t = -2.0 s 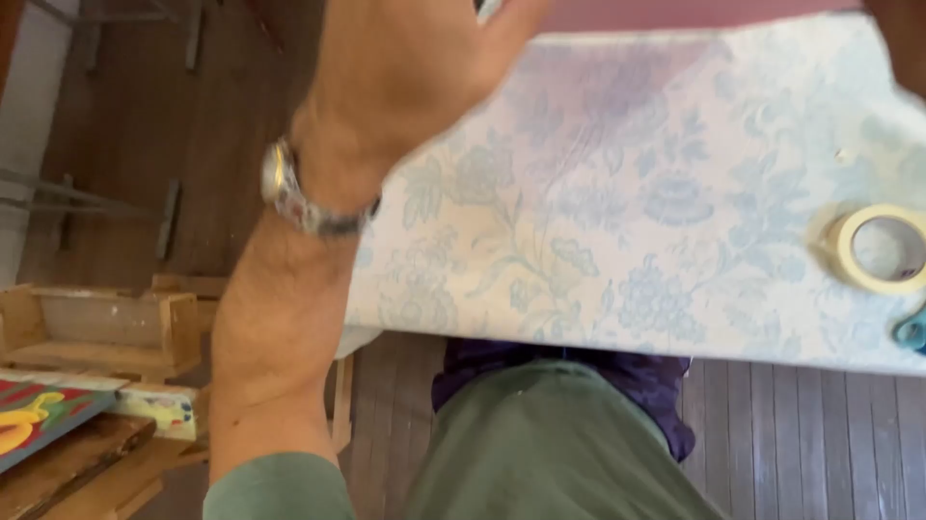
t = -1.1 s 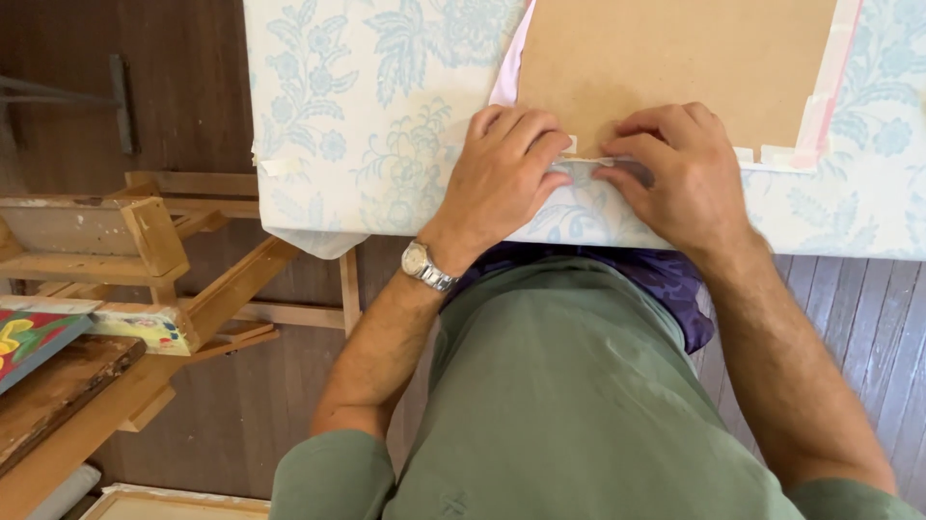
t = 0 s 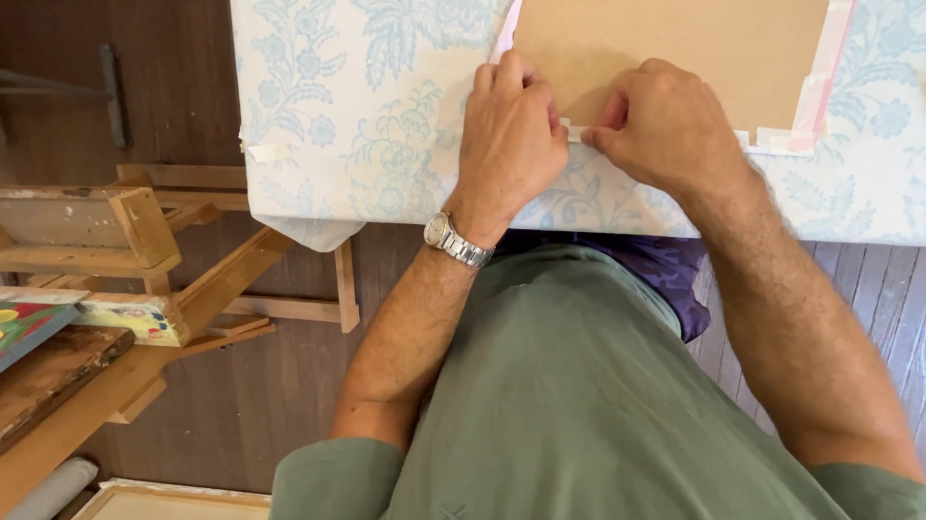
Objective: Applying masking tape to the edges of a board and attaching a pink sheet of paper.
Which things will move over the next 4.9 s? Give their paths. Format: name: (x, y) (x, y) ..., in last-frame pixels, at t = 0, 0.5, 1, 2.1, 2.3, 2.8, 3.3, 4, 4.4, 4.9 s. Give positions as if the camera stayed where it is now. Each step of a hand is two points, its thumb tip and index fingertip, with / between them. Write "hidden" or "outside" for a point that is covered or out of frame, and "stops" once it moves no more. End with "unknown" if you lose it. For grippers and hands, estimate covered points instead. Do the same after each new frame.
roll of masking tape: outside outside outside outside outside outside outside (799, 121) (756, 173) (909, 140)
left hand: (550, 119)/(545, 126) (554, 118)/(542, 117) (557, 126)/(528, 60) (537, 112)/(527, 59) (538, 111)/(533, 59) (588, 132)/(591, 121) (629, 147)/(605, 116) (793, 179)/(802, 106) (767, 198)/(729, 202) (554, 86)/outside
right hand: (597, 133)/(618, 134) (607, 127)/(619, 130) (598, 124)/(642, 126) (579, 160)/(611, 119) (637, 130)/(679, 101) (810, 132)/(829, 107) (837, 133)/(855, 122) (767, 189)/(801, 165) (731, 218)/(717, 189) (854, 183)/(850, 164)

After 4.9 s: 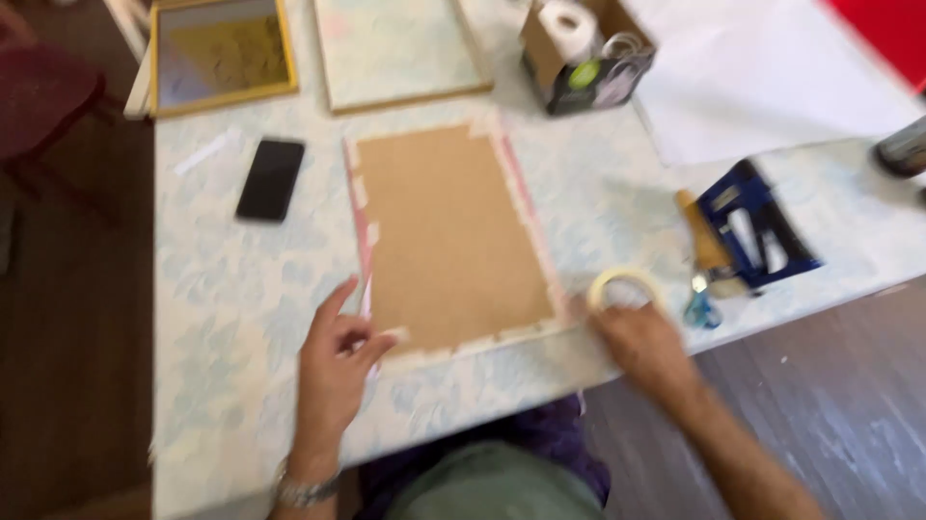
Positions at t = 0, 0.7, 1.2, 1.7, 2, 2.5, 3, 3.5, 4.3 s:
roll of masking tape: (625, 299) (637, 286) (637, 286) (637, 286) (637, 286) (637, 286) (637, 286) (637, 286) (529, 329)
strip of masking tape: (394, 337) (459, 366) (437, 341) stops
left hand: (392, 332)/(361, 293) (470, 376)/(464, 370) (447, 344)/(439, 332) (449, 348)/(440, 335) (453, 339)/(442, 342) (448, 343)/(437, 335) (408, 333)/(416, 317) (411, 328)/(407, 314) (512, 352)/(504, 338)
right hand: (607, 331)/(596, 322) (483, 377)/(485, 367) (461, 341)/(476, 343) (464, 344)/(476, 343) (465, 342)/(480, 341) (458, 340)/(487, 337) (456, 354)/(478, 306) (499, 288)/(522, 273) (529, 374)/(532, 349)

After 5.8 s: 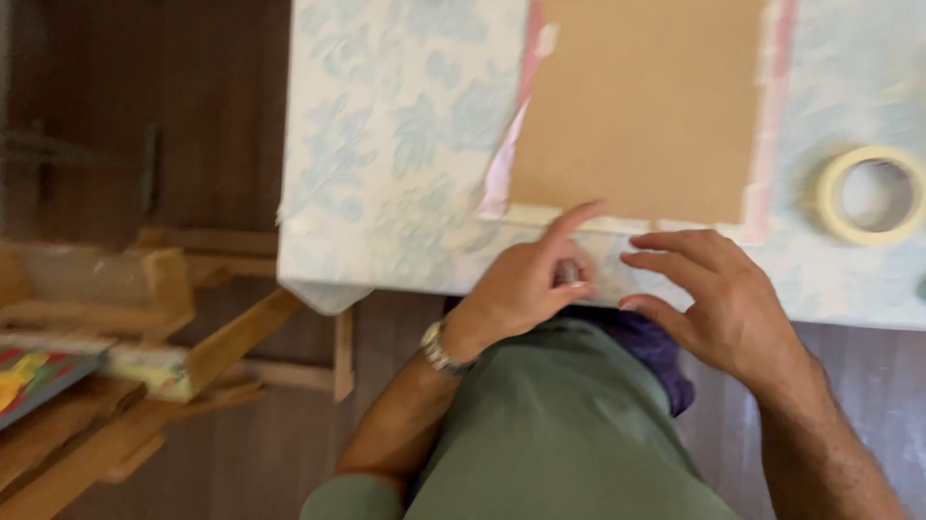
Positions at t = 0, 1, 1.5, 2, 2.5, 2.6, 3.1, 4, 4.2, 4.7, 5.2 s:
small piece of masking tape: (570, 270) (623, 174) (526, 164) (530, 159) (528, 159) (528, 155) (511, 149) (496, 118) (477, 118) (480, 127) (476, 132)
left hand: (591, 291)/(593, 229) (443, 195)/(477, 186) (474, 210)/(476, 213) (485, 211)/(474, 206) (481, 204)/(476, 173) (481, 203)/(477, 194) (490, 199)/(479, 206) (506, 197)/(479, 207) (505, 202)/(477, 208) (503, 208)/(474, 206) (486, 203)/(484, 207)
right hand: (630, 297)/(635, 253) (596, 243)/(627, 182) (529, 228)/(538, 163) (527, 223)/(543, 161) (531, 225)/(541, 165) (531, 227)/(540, 162) (515, 223)/(527, 156) (510, 193)/(505, 125) (510, 194)/(494, 127) (511, 190)/(495, 131) (512, 190)/(493, 135)

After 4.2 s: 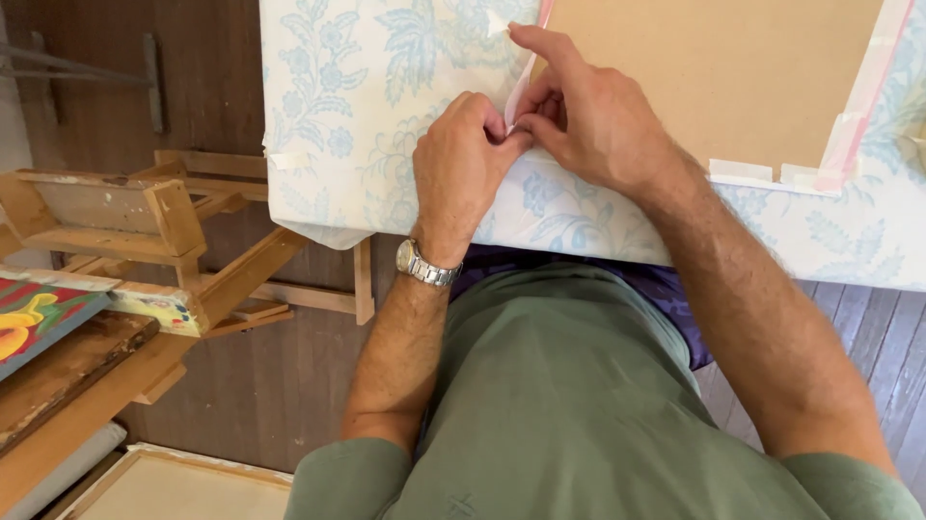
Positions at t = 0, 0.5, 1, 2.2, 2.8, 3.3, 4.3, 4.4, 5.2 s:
small piece of masking tape: (496, 23) (499, 36) (495, 43) (489, 50) (520, 29) (528, 32) (546, 38) (544, 40) (567, 47)
left hand: (531, 135)/(495, 144) (528, 143)/(492, 141) (506, 138)/(504, 143) (519, 137)/(503, 128) (517, 133)/(509, 145) (524, 135)/(530, 153) (528, 134)/(529, 158) (528, 134)/(530, 156) (530, 143)/(546, 142)
right hand: (536, 127)/(517, 36) (539, 121)/(520, 41) (540, 120)/(518, 46) (534, 116)/(510, 51) (543, 130)/(539, 27) (568, 124)/(559, 32) (556, 132)/(565, 45) (557, 131)/(564, 47) (584, 96)/(608, 34)

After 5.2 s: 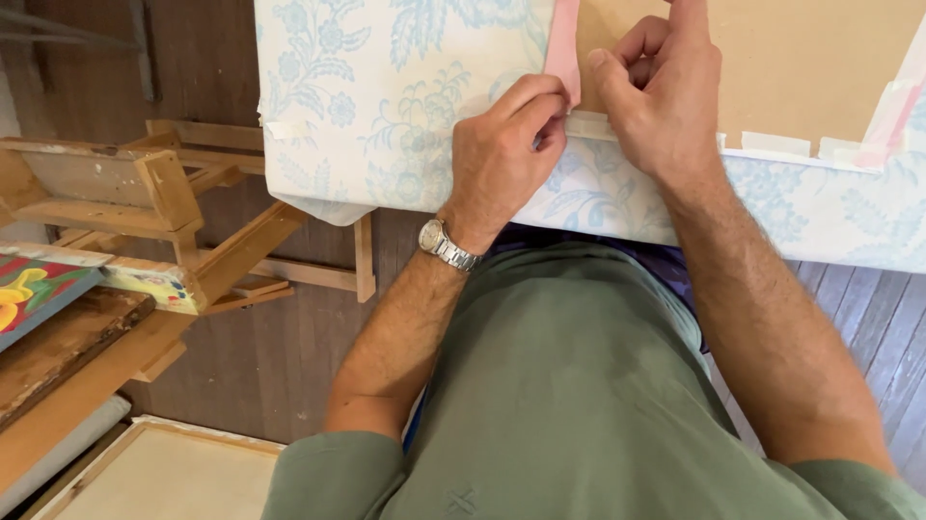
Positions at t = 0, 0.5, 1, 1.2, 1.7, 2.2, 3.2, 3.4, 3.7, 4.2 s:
small piece of masking tape: (591, 3) (612, 13) (588, 123) (562, 131) (544, 121) (551, 124) (560, 129) (553, 125) outside outside
left hand: (544, 112)/(562, 111) (538, 120)/(557, 121) (508, 130)/(535, 135) (501, 131)/(542, 128) (504, 130)/(537, 127) (503, 133)/(535, 129) (507, 131)/(550, 135) (509, 132)/(547, 140) stops
right hand: (607, 60)/outside (613, 40)/(624, 3) (612, 93)/(629, 118) (597, 104)/(604, 119) (573, 105)/(609, 90) (577, 104)/(611, 89) (563, 110)/(650, 113) (583, 121)/(664, 107) (598, 109)/(658, 114) (601, 109)/(575, 101)

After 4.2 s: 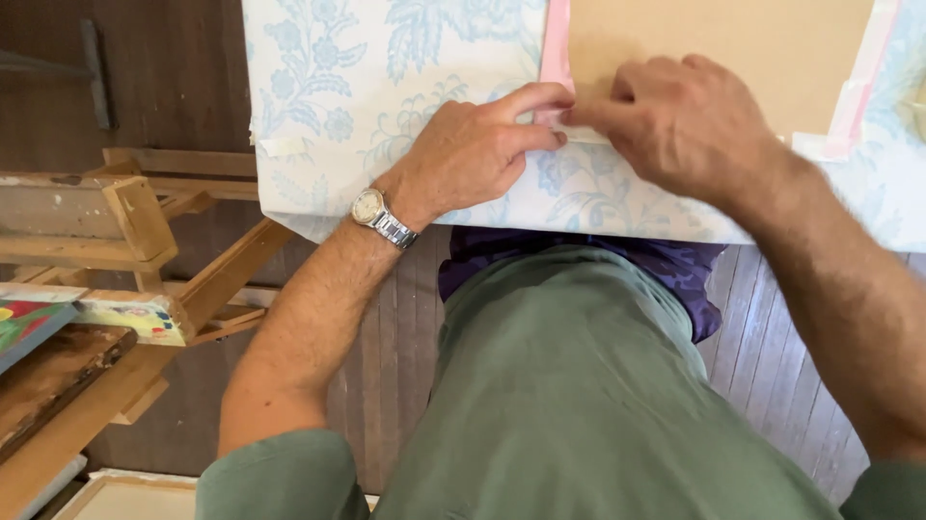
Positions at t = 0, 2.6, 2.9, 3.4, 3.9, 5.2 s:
brown board with pink paper: (716, 51) (629, 12) (597, 32) (668, 81) stops
roll of masking tape: hidden outside outside (836, 173) (728, 296) outside
strip of masking tape: hidden hidden hidden hidden (662, 324) (702, 176)
left hand: (527, 136)/(554, 142) outside (389, 7)/outside (782, 209)/(806, 147) (676, 326)/(663, 320) (684, 175)/(687, 172)
right hand: (607, 111)/(581, 104) (917, 146)/outside outside (759, 235)/(800, 211) (676, 326)/(657, 310) (718, 172)/(732, 177)

